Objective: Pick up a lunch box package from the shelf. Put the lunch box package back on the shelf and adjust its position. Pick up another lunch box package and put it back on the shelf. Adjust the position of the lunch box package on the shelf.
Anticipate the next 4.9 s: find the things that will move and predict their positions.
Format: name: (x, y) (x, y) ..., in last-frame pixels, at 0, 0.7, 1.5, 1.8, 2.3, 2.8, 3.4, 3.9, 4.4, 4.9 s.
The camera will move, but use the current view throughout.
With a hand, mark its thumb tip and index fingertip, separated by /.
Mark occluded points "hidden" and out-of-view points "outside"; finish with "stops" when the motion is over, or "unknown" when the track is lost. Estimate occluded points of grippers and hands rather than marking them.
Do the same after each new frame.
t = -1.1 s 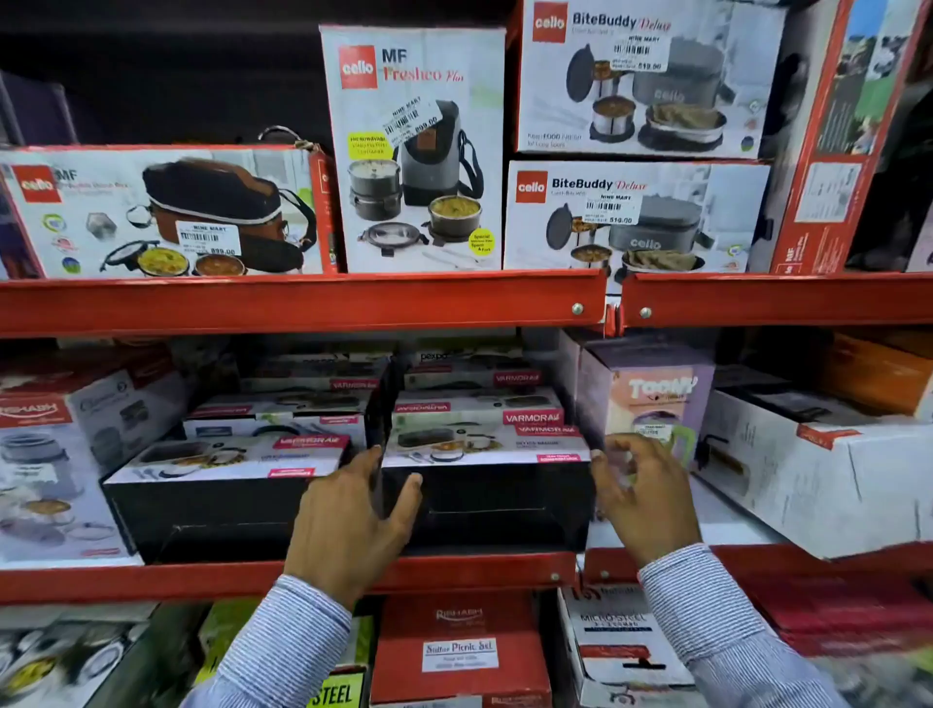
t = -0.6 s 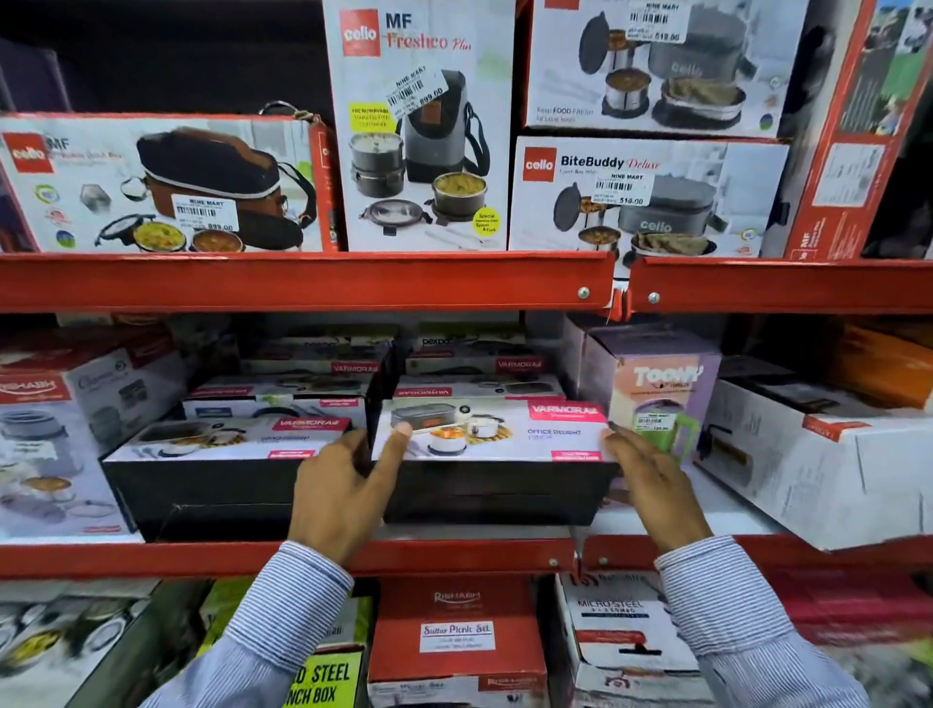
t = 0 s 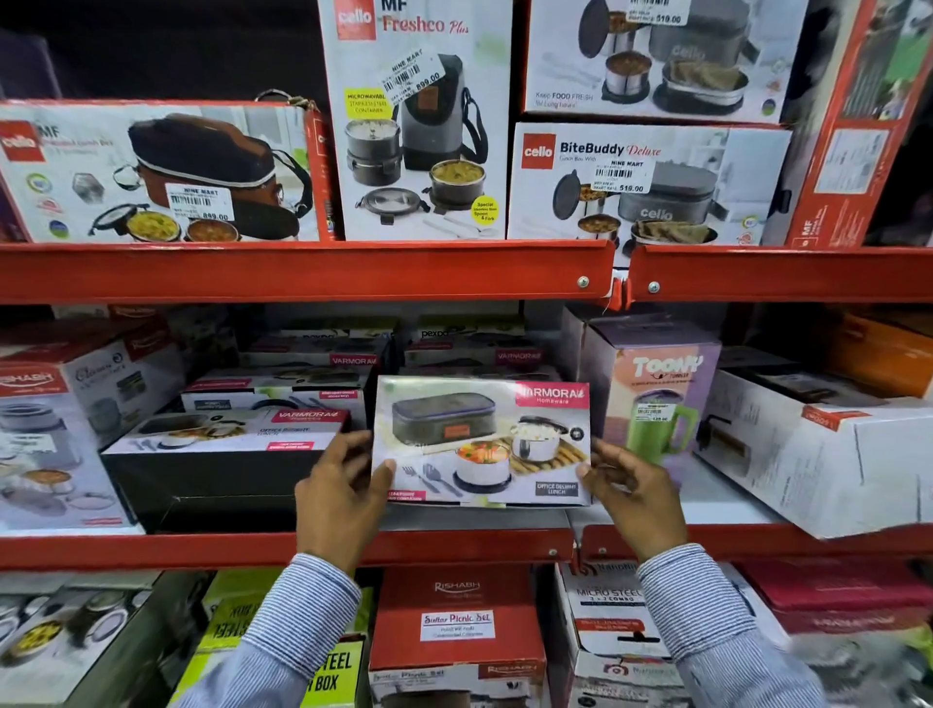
Varmora lunch box package: (483, 441) (480, 467) stops
Varmora lunch box package: (224, 470) (224, 470) (224, 470) (224, 470) (208, 472) (159, 441) (230, 470) (244, 471) (245, 474) (238, 475)
left hand: (393, 461)/(374, 439) (400, 500)/(386, 482) (356, 518)/(354, 501) (170, 520)/(166, 503) (122, 468)/(133, 463) (21, 417)/(14, 464) (122, 512)/(114, 475) (140, 504)/(138, 472) (134, 512)/(136, 479) (101, 512)/(91, 491)
right hand: (578, 472)/(587, 442) (566, 503)/(579, 475) (548, 504)/(553, 475) (366, 532)/(369, 497) (288, 468)/(351, 443) (290, 432)/(314, 457) (319, 501)/(340, 487) (325, 509)/(354, 488) (325, 514)/(358, 487) (349, 539)/(370, 510)

